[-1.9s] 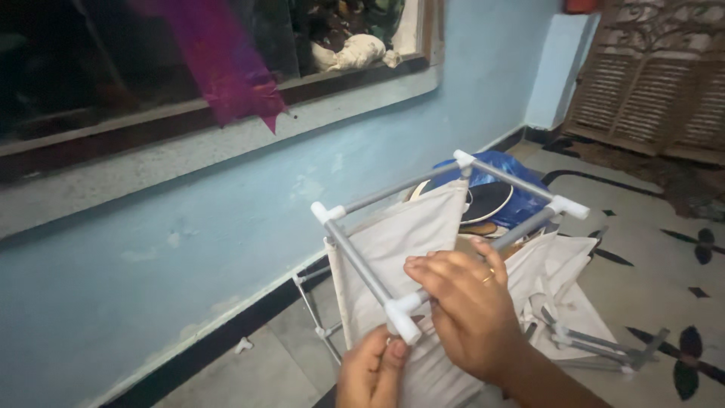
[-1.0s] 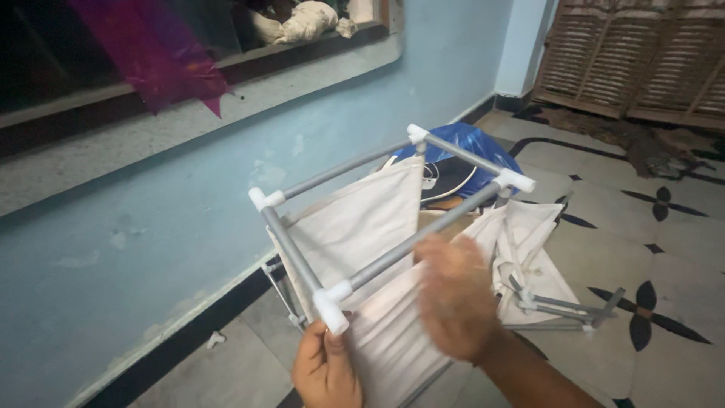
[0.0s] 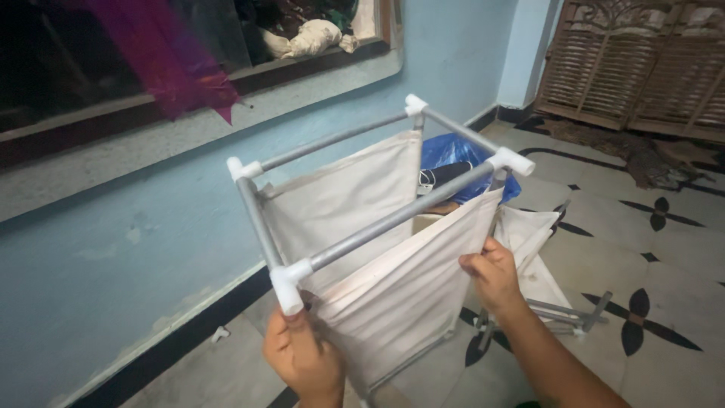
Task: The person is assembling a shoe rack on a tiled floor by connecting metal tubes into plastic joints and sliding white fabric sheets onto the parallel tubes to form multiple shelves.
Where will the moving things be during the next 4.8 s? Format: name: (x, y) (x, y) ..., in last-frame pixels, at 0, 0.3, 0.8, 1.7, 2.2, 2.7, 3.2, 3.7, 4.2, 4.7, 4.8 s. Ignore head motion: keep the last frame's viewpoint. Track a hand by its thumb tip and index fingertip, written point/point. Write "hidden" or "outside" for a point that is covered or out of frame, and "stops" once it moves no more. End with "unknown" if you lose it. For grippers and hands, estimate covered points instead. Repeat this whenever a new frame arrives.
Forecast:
shoe rack with grey tubes and white fabric shelves: (379, 261) (368, 255) (349, 276) (389, 246) (398, 223) (400, 220) (381, 206) (366, 205) (364, 206) (382, 210) (384, 208)
left hand: (291, 309)/(307, 300) (245, 312)/(276, 294) (186, 321)/(233, 297) (295, 340)/(313, 345) (285, 342)/(295, 339) (298, 331)/(304, 329) (211, 323)/(216, 302) (193, 313)/(178, 286) (245, 303)/(210, 272) (314, 289)/(288, 261) (318, 287)/(299, 259)
right hand: (468, 260)/(463, 244) (469, 257)/(460, 243) (444, 276)/(435, 262) (469, 174)/(465, 178) (483, 143)/(483, 157) (478, 151)/(478, 144) (481, 158)/(481, 149) (470, 157)/(470, 145) (444, 166)/(452, 148) (442, 208)/(462, 192) (438, 213)/(458, 195)

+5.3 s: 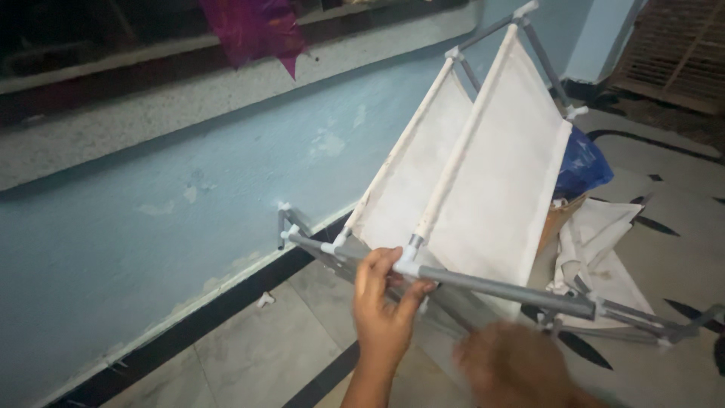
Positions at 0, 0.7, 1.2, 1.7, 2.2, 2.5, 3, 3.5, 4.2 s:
shoe rack with grey tubes and white fabric shelves: (464, 187) (448, 193) (454, 198) (459, 196) (453, 189) (455, 186) (465, 212) (442, 225) (427, 218)
left hand: (428, 283)/(401, 253) (438, 298)/(419, 271) (453, 310)/(425, 285) (444, 303)/(415, 273) (459, 310)/(430, 284) (472, 328)/(477, 309) (459, 305)/(458, 291) (486, 322)/(482, 308) (462, 303)/(457, 289)
right hand: (472, 343)/(461, 333) (448, 305)/(448, 287) (468, 323)/(458, 295) (458, 315)/(457, 292) (455, 296)/(440, 257) (443, 289)/(440, 273) (522, 333)/(549, 323) (547, 345)/(580, 331) (523, 322)/(549, 309)

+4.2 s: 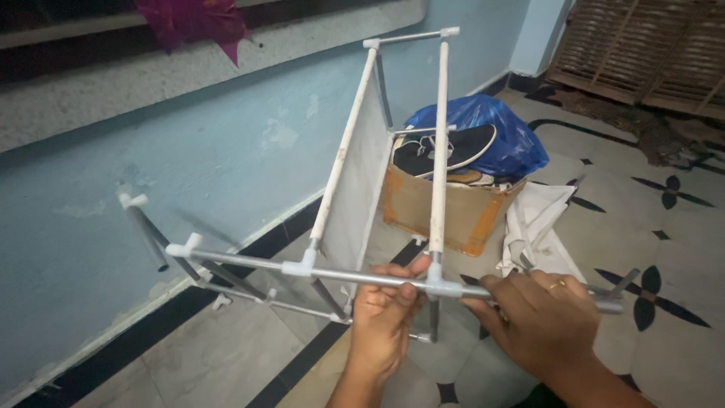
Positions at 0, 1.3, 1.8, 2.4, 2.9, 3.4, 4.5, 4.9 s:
shoe rack with grey tubes and white fabric shelves: (374, 204) (374, 202) (374, 202) (374, 205) (353, 209) (344, 214) (445, 160) (401, 167)
left hand: (411, 286)/(405, 273) (402, 283)/(398, 268) (393, 281)/(388, 269) (370, 279)/(370, 265) (394, 286)/(393, 282) (317, 285)/(316, 273) (301, 279)/(328, 274) (273, 277)/(289, 252)
right hand: (466, 300)/(489, 286) (456, 302)/(475, 282) (477, 309)/(484, 297) (460, 285)/(451, 279) (423, 295)/(417, 279) (421, 269)/(406, 256) (421, 204)/(419, 192) (405, 221)/(405, 231)

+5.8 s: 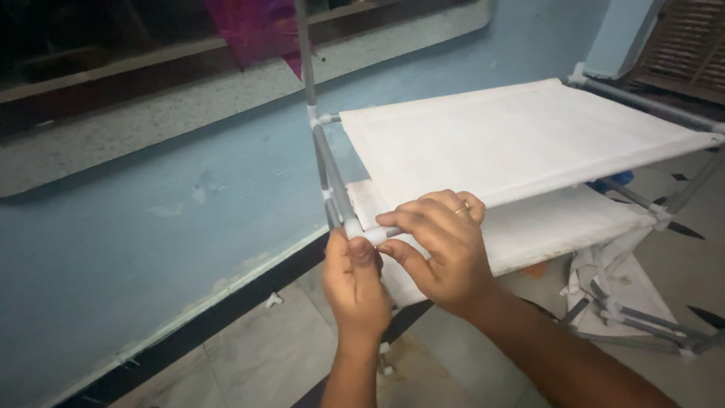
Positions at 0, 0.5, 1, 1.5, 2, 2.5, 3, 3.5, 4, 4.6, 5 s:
shoe rack with grey tubes and white fabric shelves: (504, 170) (497, 168) (510, 175) (515, 174) (522, 175) (528, 170) (527, 169) (529, 164) (536, 171) (551, 171) (559, 173)
left hand: (356, 242)/(374, 238) (364, 232)/(378, 235) (357, 229)/(374, 241) (364, 235)/(380, 243) (373, 253)/(393, 252) (371, 257)/(392, 254) (365, 251)/(387, 244) (353, 243)/(378, 249) (351, 242)/(374, 251) (371, 225)/(384, 218) (397, 217)/(401, 227)
right hand: (379, 246)/(384, 222) (400, 233)/(387, 195) (462, 220)/(470, 166) (450, 221)/(459, 202) (478, 231)/(482, 216) (482, 236)/(490, 218) (483, 228)/(491, 213) (482, 223)/(493, 203) (478, 232)/(491, 216) (486, 236)/(498, 217) (491, 235)/(503, 214)

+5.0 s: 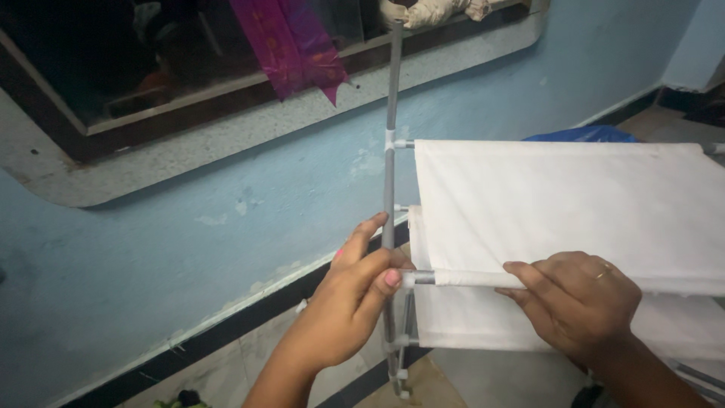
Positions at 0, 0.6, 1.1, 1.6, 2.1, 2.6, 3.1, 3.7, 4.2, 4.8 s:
shoe rack with grey tubes and white fabric shelves: (572, 232) (553, 224) (548, 230) (555, 228) (562, 229) (562, 230) (567, 230) (567, 230) (564, 231) (560, 229)
left hand: (399, 266)/(408, 270) (372, 268)/(389, 273) (361, 264)/(380, 271) (370, 264)/(387, 268) (374, 261)/(390, 263) (373, 262)/(386, 255) (379, 261)/(377, 220) (376, 260)/(374, 219) (375, 258)/(374, 217) (369, 258)/(383, 253)
right hand: (502, 284)/(514, 266) (479, 281)/(489, 261) (470, 292)/(477, 281) (481, 280)/(490, 261) (480, 282)/(489, 262) (483, 283)/(491, 262) (492, 277)/(501, 260) (487, 279)/(496, 261) (483, 280)/(493, 264) (477, 279)/(487, 261)

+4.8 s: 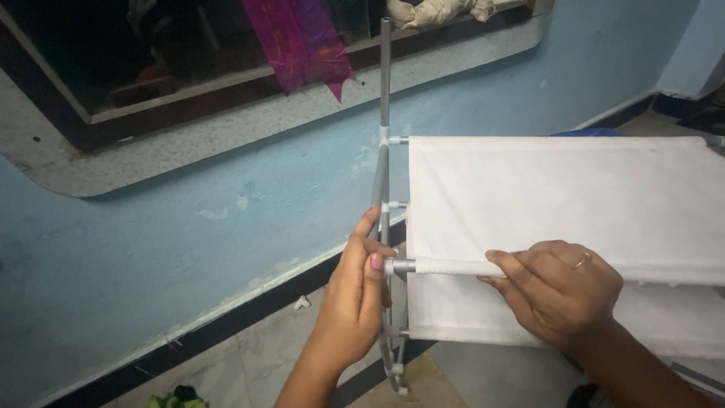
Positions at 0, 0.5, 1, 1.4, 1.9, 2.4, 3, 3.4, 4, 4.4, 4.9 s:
shoe rack with grey tubes and white fabric shelves: (569, 224) (562, 219) (575, 240) (598, 242) (589, 242) (584, 242) (583, 245) (583, 246) (579, 239) (523, 218) (492, 228)
left hand: (376, 252)/(389, 247) (371, 253)/(384, 253) (362, 249)/(380, 253) (382, 233)/(402, 241) (383, 227)/(403, 236) (379, 225)/(399, 233) (376, 225)/(394, 234) (376, 225)/(393, 233) (365, 247)/(363, 228) (358, 318)/(378, 325) (366, 333)/(378, 321)
right hand: (484, 274)/(494, 256) (481, 275)/(487, 256) (474, 286)/(488, 266) (501, 276)/(514, 258) (495, 283)/(509, 260) (491, 282)/(504, 262) (492, 280)/(499, 263) (486, 276)/(500, 265) (482, 287)/(497, 266) (474, 317)/(494, 291) (481, 352)/(480, 340)

